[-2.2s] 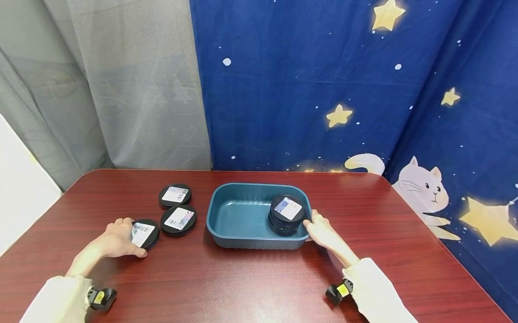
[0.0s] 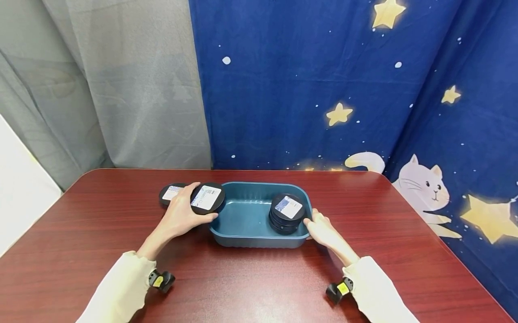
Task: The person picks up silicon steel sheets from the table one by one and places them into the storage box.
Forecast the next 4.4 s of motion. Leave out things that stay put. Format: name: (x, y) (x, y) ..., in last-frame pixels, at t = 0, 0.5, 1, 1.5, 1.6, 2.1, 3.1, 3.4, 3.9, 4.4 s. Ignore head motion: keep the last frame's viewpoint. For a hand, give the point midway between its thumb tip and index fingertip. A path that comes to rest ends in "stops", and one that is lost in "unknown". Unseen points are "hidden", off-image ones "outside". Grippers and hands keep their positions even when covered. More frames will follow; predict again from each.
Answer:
black round disc with white label: (207, 198) (221, 199) (232, 199) (239, 203) (240, 204) (240, 209) (238, 217) stops
left hand: (201, 199) (213, 198) (225, 199) (233, 204) (232, 205) (233, 211) (232, 223) (232, 218) (234, 209) (215, 194)

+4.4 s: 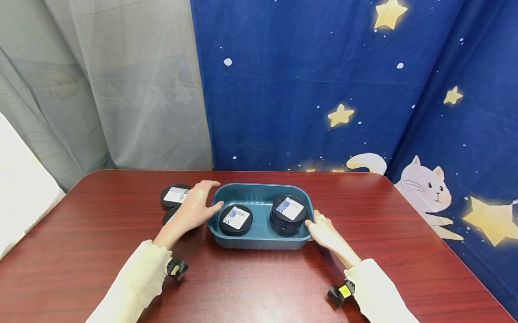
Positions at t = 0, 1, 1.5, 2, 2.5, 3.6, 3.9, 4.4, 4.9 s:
black round disc with white label: (169, 217) (169, 217) (169, 217) (182, 220) (183, 221) (186, 211) (189, 208) (194, 205) (206, 204)
left hand: (216, 194) (173, 202) (172, 220) (173, 227) (172, 226) (176, 210) (179, 207) (188, 204) (201, 203)

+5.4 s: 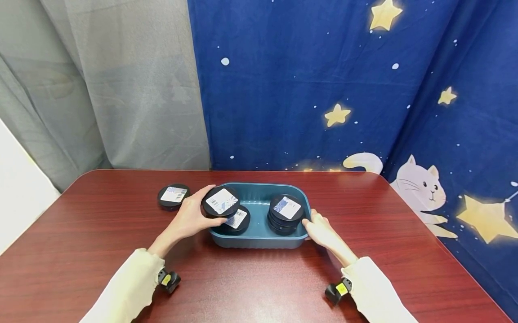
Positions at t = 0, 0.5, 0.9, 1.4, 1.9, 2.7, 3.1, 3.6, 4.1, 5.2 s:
black round disc with white label: (221, 202) (233, 205) (234, 206) (235, 207) (235, 209) (235, 212) stops
left hand: (215, 203) (226, 206) (227, 207) (228, 207) (229, 209) (227, 212) (226, 218) (230, 211) (226, 197) (175, 185)

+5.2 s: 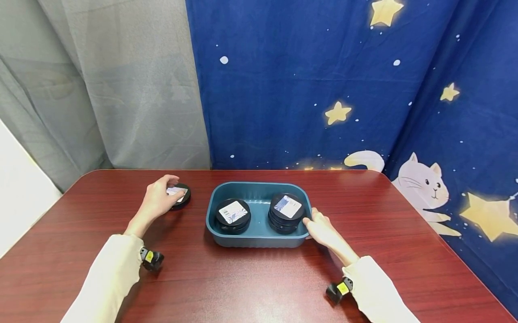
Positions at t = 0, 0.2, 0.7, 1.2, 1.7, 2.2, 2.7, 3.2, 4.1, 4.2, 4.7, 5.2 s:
black round disc with white label: (177, 196) (177, 196) (177, 196) (177, 196) (176, 195) (175, 196) (176, 191) (182, 184) (197, 188) (199, 187) (204, 192) (213, 196)
left hand: (174, 185) (168, 186) (163, 198) (166, 203) (169, 200) (168, 201) (168, 193) (175, 186) (191, 188) (193, 188) (200, 194) (209, 196)

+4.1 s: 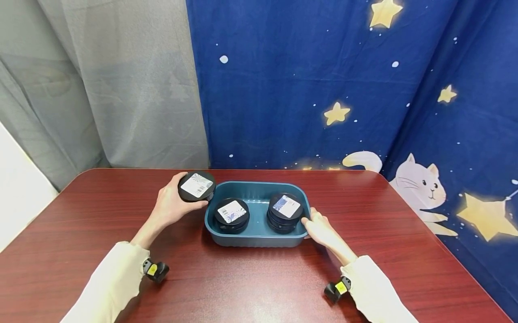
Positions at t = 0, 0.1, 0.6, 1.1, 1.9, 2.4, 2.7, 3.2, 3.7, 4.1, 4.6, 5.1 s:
black round disc with white label: (197, 187) (198, 187) (204, 191) (213, 195) (227, 203) (231, 206) (232, 207) (230, 207) (231, 206) (232, 206) (233, 206) hidden
left hand: (190, 187) (191, 188) (199, 193) (208, 196) (222, 204) (226, 208) stops

